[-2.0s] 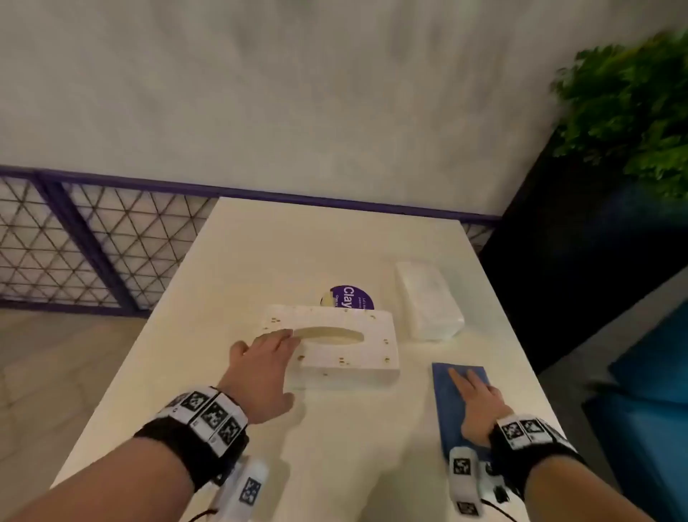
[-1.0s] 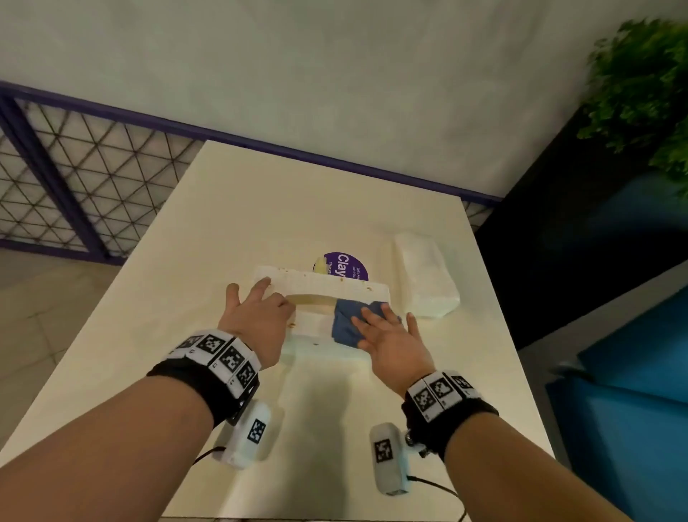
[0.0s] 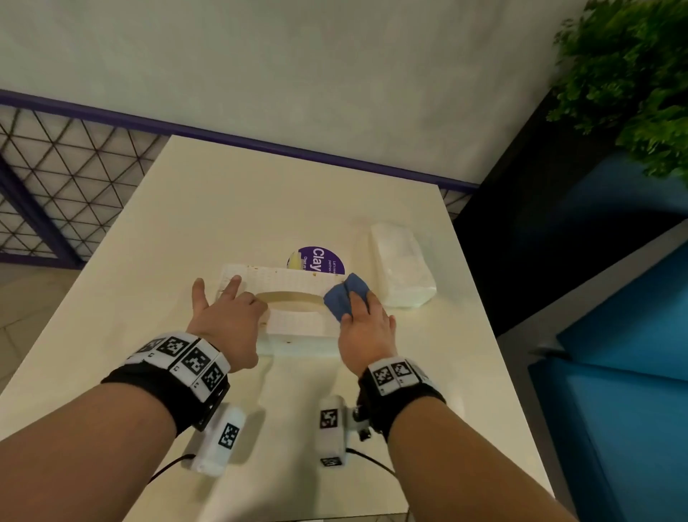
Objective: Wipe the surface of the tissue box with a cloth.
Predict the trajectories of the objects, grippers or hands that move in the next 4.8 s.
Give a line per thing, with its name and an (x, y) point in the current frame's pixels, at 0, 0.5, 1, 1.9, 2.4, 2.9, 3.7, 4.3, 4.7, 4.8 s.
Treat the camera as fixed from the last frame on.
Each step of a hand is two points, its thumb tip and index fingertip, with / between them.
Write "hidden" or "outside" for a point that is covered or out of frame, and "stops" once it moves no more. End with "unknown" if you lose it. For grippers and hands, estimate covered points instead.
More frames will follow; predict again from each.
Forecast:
blue cloth: (346, 297) (330, 308) (363, 317) (331, 312) (323, 327) (347, 320) (314, 296) (315, 299) (312, 335) (313, 348)
white plastic tissue box: (292, 308) (292, 306) (293, 314) (275, 301) (278, 305) (301, 320) (296, 310) stops
left hand: (250, 345)/(264, 299) (245, 332)/(265, 300) (235, 322)/(261, 302) (303, 347)/(302, 326) (300, 351)/(304, 330) (311, 367)/(295, 336) (307, 368)/(288, 306) (301, 368)/(291, 306) (309, 375)/(292, 319) (302, 379)/(288, 312)
right hand: (351, 314)/(355, 290) (323, 326)/(326, 302) (375, 327)/(367, 310) (327, 337)/(328, 306) (324, 347)/(324, 330) (352, 312)/(349, 282) (309, 323)/(313, 293) (311, 327)/(313, 289) (308, 366)/(308, 333) (316, 377)/(311, 356)

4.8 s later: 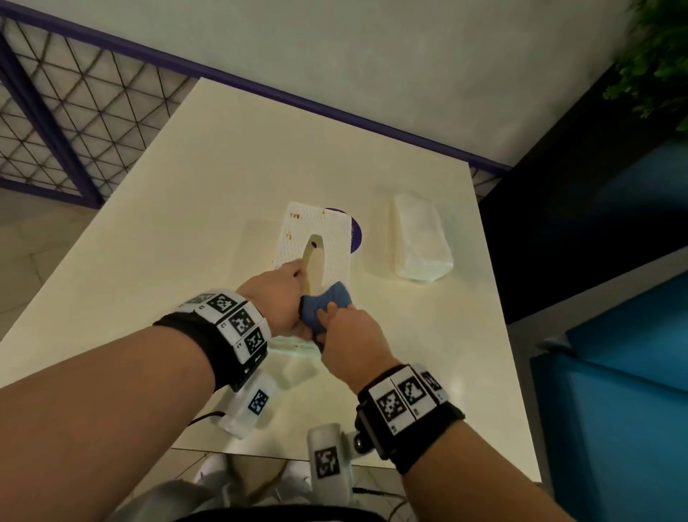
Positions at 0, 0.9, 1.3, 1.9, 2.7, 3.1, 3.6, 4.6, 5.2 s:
blue cloth: (324, 303) (328, 264) (346, 261) (362, 234) (326, 247) (324, 254) (316, 249) (259, 281) (316, 283)
white plastic tissue box: (312, 267) (300, 290) (297, 288) (303, 286) (297, 288) (293, 292) (290, 291) (314, 284) (300, 289)
left hand: (310, 332)/(302, 267) (280, 327)/(270, 258) (280, 328)/(269, 256) (280, 328)/(272, 257) (281, 329)/(271, 257) (284, 327)/(269, 265) (270, 331)/(263, 250) (258, 328)/(243, 269) (252, 335)/(239, 256)
right hand: (324, 331)/(320, 311) (331, 280)/(342, 258) (346, 281)/(354, 260) (369, 239)/(368, 221) (335, 268)/(327, 236) (316, 246)/(331, 263) (325, 265)/(316, 237) (256, 304)/(246, 276) (317, 300)/(307, 275)

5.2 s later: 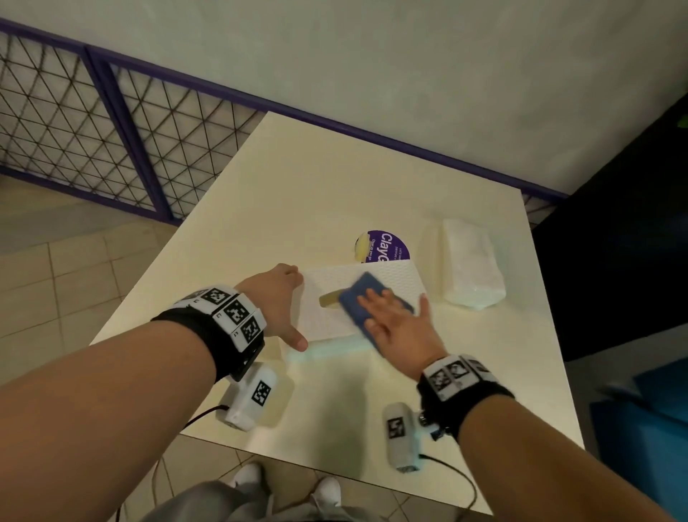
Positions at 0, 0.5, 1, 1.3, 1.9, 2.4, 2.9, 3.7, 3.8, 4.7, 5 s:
blue cloth: (368, 301) (371, 270) (307, 282) (380, 302) (394, 269) (398, 276) (424, 295) (391, 292) (387, 284) (420, 227) (395, 259)
white plastic tissue box: (353, 307) (347, 304) (366, 302) (352, 304) (353, 304) (355, 305) (362, 311) (395, 262) (390, 261) (378, 275) (388, 255)
left hand: (307, 347)/(298, 272) (298, 348)/(295, 256) (297, 344)/(296, 258) (297, 345)/(299, 261) (292, 349)/(305, 278) (297, 348)/(302, 276) (326, 340)/(343, 289) (365, 261)/(374, 240) (363, 264)/(372, 240) (360, 265)/(370, 242) (352, 263)/(374, 236)
right hand: (368, 318)/(359, 294) (368, 274)/(377, 252) (300, 308)/(293, 279) (387, 320)/(376, 297) (387, 282)/(396, 257) (393, 285)/(400, 266) (439, 288)/(448, 288) (387, 307)/(387, 273) (372, 304)/(376, 265) (403, 234)/(411, 200) (378, 271)/(388, 230)

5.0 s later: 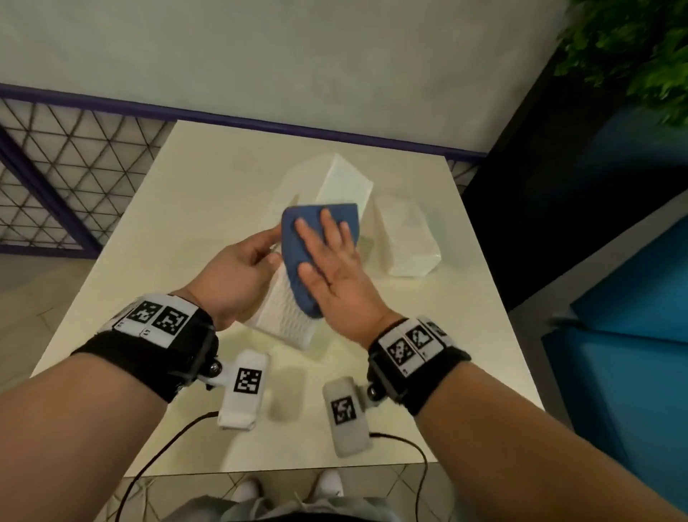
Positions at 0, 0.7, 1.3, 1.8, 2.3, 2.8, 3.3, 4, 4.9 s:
blue cloth: (315, 248) (345, 271) (349, 205) (293, 224) (309, 221) (339, 218) (324, 210) (314, 204) (339, 250)
white plastic tissue box: (312, 245) (295, 259) (307, 227) (313, 220) (305, 230) (308, 234) (280, 237) (284, 256) (297, 253)
left hand: (277, 261)/(294, 229) (312, 311)/(307, 249) (281, 255)/(267, 205) (290, 246)/(290, 238) (294, 256)/(280, 208) (302, 266)/(286, 212) (277, 288)/(248, 218) (256, 292)/(228, 225) (256, 286)/(247, 221)
right hand: (301, 263)/(303, 220) (346, 235)/(361, 232) (359, 164)/(366, 151) (271, 235)/(282, 188) (300, 222)/(301, 177) (337, 206)/(340, 169) (303, 262)/(314, 156) (286, 220)/(305, 171) (320, 235)/(334, 217)

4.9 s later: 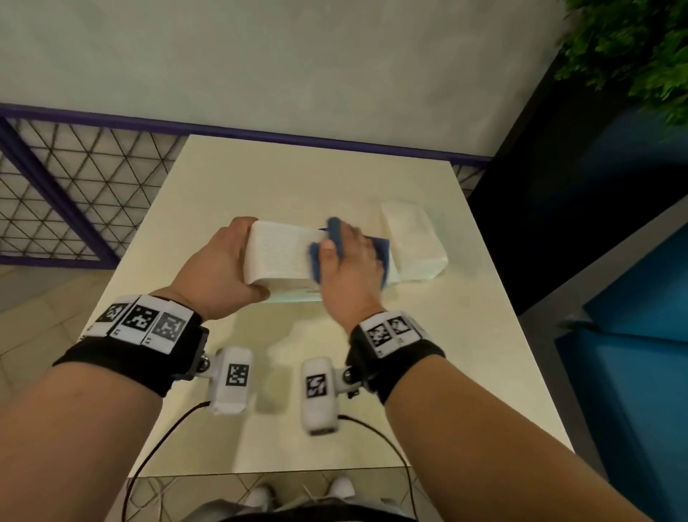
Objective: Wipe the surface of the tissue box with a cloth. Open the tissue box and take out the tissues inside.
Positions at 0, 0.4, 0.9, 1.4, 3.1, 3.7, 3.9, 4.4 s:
blue cloth: (346, 254) (360, 249) (354, 241) (356, 253) (386, 244) (411, 330) (416, 343) (416, 343)
white plastic tissue box: (306, 258) (300, 258) (292, 257) (287, 266) (316, 250) (294, 279) (284, 296) (258, 278)
left hand: (267, 291)/(258, 228) (265, 296)/(261, 229) (265, 296)/(263, 229) (251, 307)/(252, 243) (276, 307)/(274, 242) (267, 320)/(268, 266) (267, 335)/(282, 287) (277, 312)/(233, 280)
right hand: (328, 240)/(341, 222) (361, 235)/(362, 225) (359, 230)/(363, 222) (356, 246)/(361, 232) (390, 230)/(377, 224) (417, 309)/(408, 295) (413, 303)/(411, 293) (287, 306)/(293, 266)

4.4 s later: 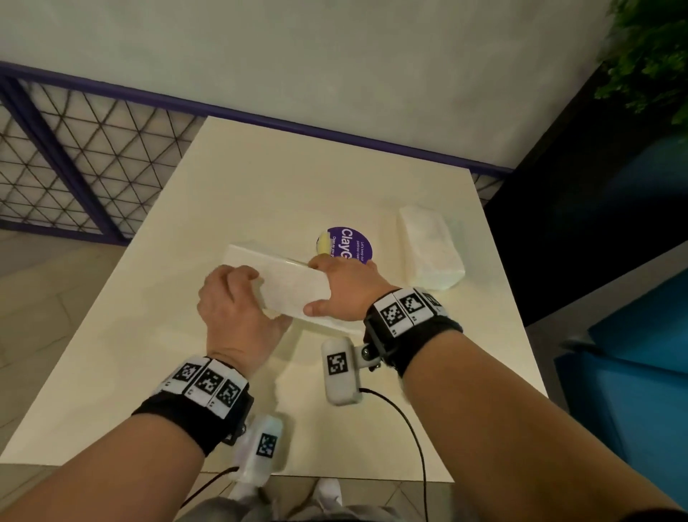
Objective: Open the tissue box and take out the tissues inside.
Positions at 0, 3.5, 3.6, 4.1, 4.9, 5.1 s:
white plastic tissue box: (292, 286) (304, 217) stops
plastic-wrapped tissue pack: (430, 248) hidden hidden (188, 355) (172, 367) (171, 367)

